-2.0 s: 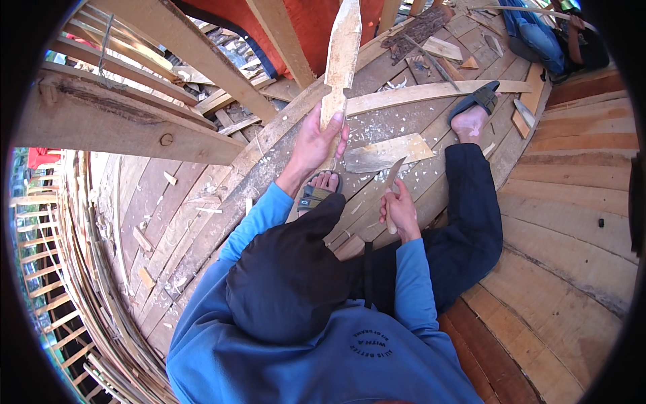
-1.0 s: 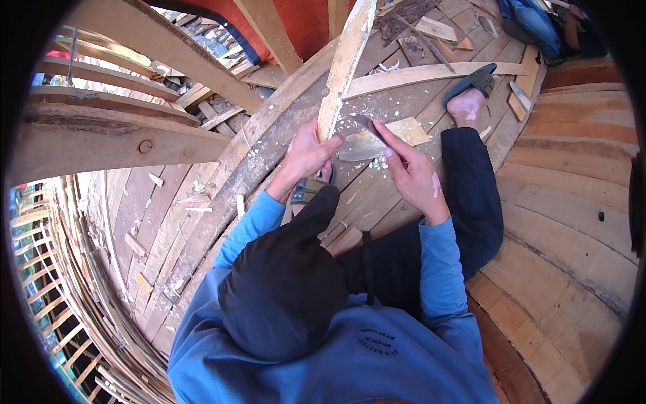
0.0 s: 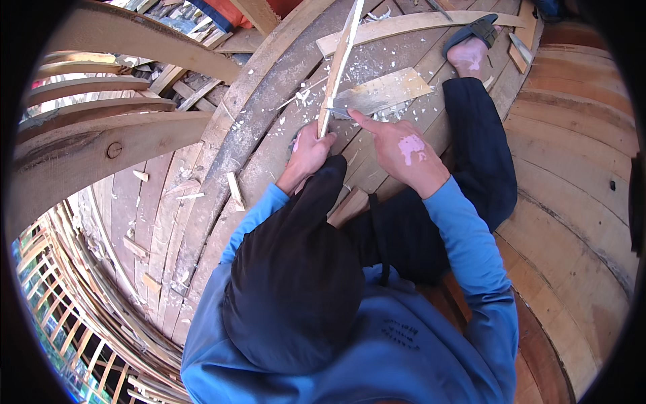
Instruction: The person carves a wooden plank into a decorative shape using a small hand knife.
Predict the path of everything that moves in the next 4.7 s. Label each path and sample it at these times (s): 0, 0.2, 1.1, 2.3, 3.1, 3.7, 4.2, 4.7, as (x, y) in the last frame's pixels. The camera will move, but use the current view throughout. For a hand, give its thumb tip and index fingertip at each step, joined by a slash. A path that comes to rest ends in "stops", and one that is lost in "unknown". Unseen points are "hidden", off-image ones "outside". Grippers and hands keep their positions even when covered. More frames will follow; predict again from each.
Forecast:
carved pointed wooden plank: (333, 86) (337, 99) (328, 93) (328, 98) (334, 101) (328, 97) stops
small curved hand knife: (355, 117) (355, 126) (386, 148) (359, 135) (357, 133) (352, 126) (346, 123) (344, 128)
right hand: (381, 141)/(356, 110) (373, 150)/(355, 123) (380, 150)/(371, 133) (373, 149)/(355, 124) (373, 149)/(353, 124) (367, 139)/(350, 118) (361, 140)/(346, 116) (355, 147)/(345, 118)

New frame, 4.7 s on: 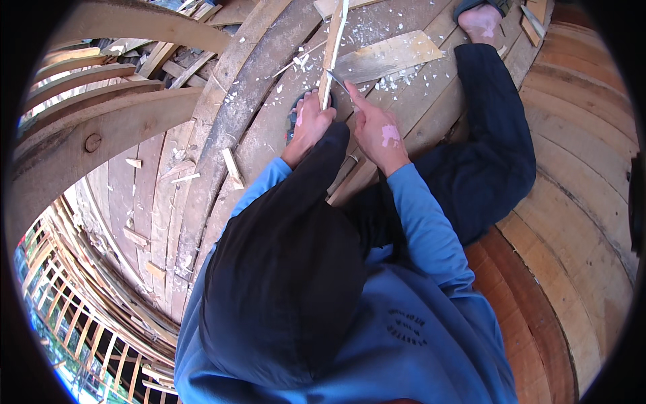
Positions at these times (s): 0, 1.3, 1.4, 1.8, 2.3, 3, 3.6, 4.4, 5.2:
small curved hand knife: (349, 93) (346, 86) (347, 92) (353, 83) (341, 82) (361, 93) (350, 84) (367, 97) (370, 95)
left hand: (331, 115)/(325, 106) (329, 107)/(325, 103) (331, 110)/(327, 105) (331, 110)/(324, 102) (330, 105)/(324, 103) (331, 119)/(316, 95) (328, 114)/(324, 105) (334, 117)/(321, 91) (332, 116)/(326, 99)
right hand: (362, 113)/(349, 82) (358, 108)/(343, 77) (362, 109)/(347, 80) (368, 97)/(349, 77) (351, 107)/(345, 76) (375, 107)/(357, 82) (358, 113)/(352, 76) (382, 112)/(360, 86) (369, 105)/(377, 76)

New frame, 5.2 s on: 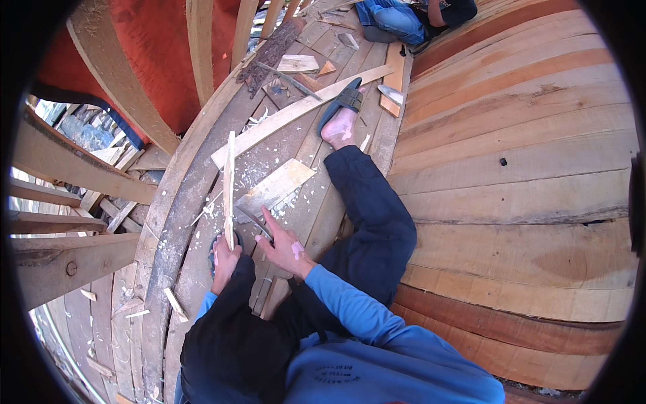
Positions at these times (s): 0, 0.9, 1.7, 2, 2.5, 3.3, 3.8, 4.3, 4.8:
carved pointed wooden plank: (228, 202) (230, 207) (240, 203) (238, 204) (237, 203) (234, 200) (235, 200) (203, 203) (224, 197)
small curved hand knife: (261, 228) (249, 215) (261, 216) (260, 218) (260, 219) (259, 219) (256, 220) (271, 208) (280, 197)
left hand: (241, 251)/(234, 237) (241, 244)/(230, 236) (243, 244)/(232, 236) (242, 244)/(232, 235) (242, 244)/(233, 236) (242, 245)/(233, 236) (242, 245)/(232, 237) (233, 241)/(228, 237) (235, 238)/(231, 241)
right hand: (262, 237)/(263, 211) (229, 220)/(234, 218) (243, 221)/(245, 223) (242, 222)/(244, 224) (242, 223)/(244, 224) (239, 217)/(240, 219) (239, 216)/(240, 218) (262, 215)/(264, 213) (273, 208)/(281, 193)

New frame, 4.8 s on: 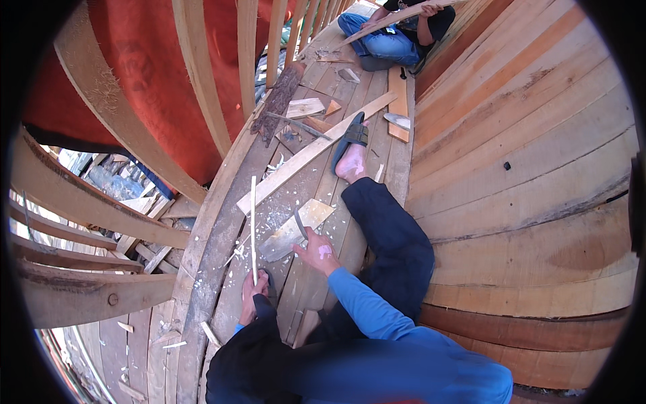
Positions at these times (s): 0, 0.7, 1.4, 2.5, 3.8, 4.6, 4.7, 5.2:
small curved hand knife: (305, 235) (300, 243) (282, 263) (275, 262) (269, 259) (265, 255) (264, 254) (269, 260)
right hand: (299, 246)/(306, 232) (307, 257)/(296, 237) (296, 271)/(276, 255) (290, 272)/(270, 256) (281, 275)/(267, 252) (272, 271)/(265, 252) (271, 272)/(265, 252) (283, 267)/(265, 254)

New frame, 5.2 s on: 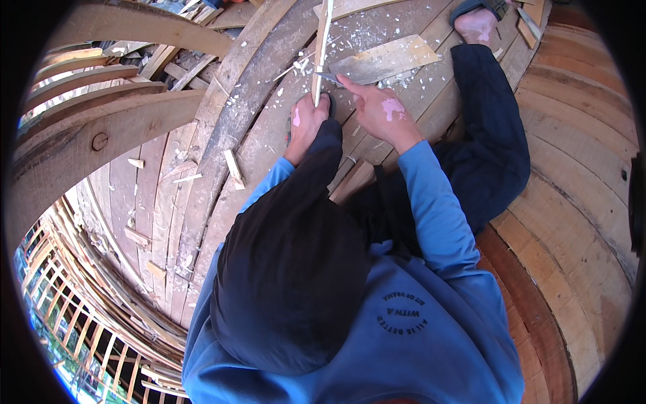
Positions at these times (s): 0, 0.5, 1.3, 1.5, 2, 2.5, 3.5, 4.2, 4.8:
small curved hand knife: (342, 84) (343, 81) (388, 105) (386, 96) (382, 96) (379, 97) (367, 97) (374, 101) (388, 98)
left hand: (324, 96)/(321, 107) (327, 102)/(322, 107) (330, 86)/(325, 95) (329, 81)/(324, 90) (330, 82)/(325, 92) (328, 84)/(323, 94) (331, 83)/(325, 93) (328, 89)/(323, 99) (323, 98)/(318, 107)
right hand: (358, 98)/(339, 74) (359, 102)/(342, 75) (382, 112)/(385, 82) (382, 104)/(387, 74) (377, 107)/(382, 77) (372, 100)/(377, 74) (366, 106)/(365, 97) (375, 106)/(375, 93) (393, 106)/(393, 98)

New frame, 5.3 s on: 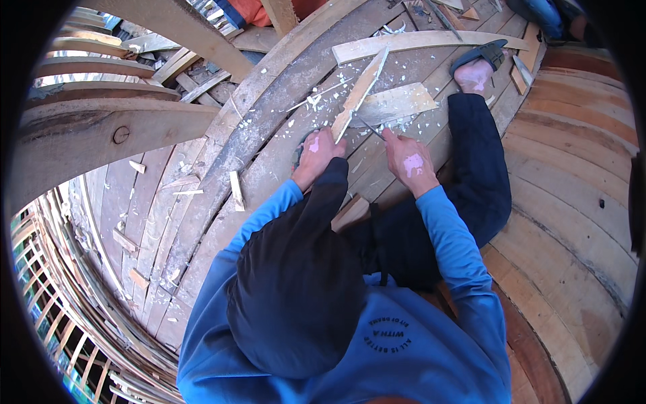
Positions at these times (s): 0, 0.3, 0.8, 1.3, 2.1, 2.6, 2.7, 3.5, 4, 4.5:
carved pointed wooden plank: (353, 101) (354, 100) (354, 102) (355, 104) (358, 108) (355, 104) (354, 105) (363, 114) (346, 96) (344, 59)
small curved hand knife: (381, 135) (375, 129) (376, 127) (377, 129) (380, 134) (376, 130) (376, 128) (382, 139) (394, 141) (400, 138)
left hand: (344, 144)/(328, 140) (344, 143)/(328, 138) (344, 143)/(329, 138) (343, 143)/(331, 137) (342, 146)/(331, 139) (341, 144)/(328, 140) (340, 144)/(327, 139) (338, 149)/(329, 139) (342, 123)/(343, 130) (348, 95)/(359, 101)
right hand: (391, 144)/(387, 135) (382, 140)/(383, 135) (381, 146)/(379, 134) (381, 142)/(385, 139) (391, 141)/(392, 136) (388, 143)/(389, 137) (387, 140)/(388, 136) (391, 143)/(393, 138) (390, 145)/(385, 140) (398, 136)/(395, 124)

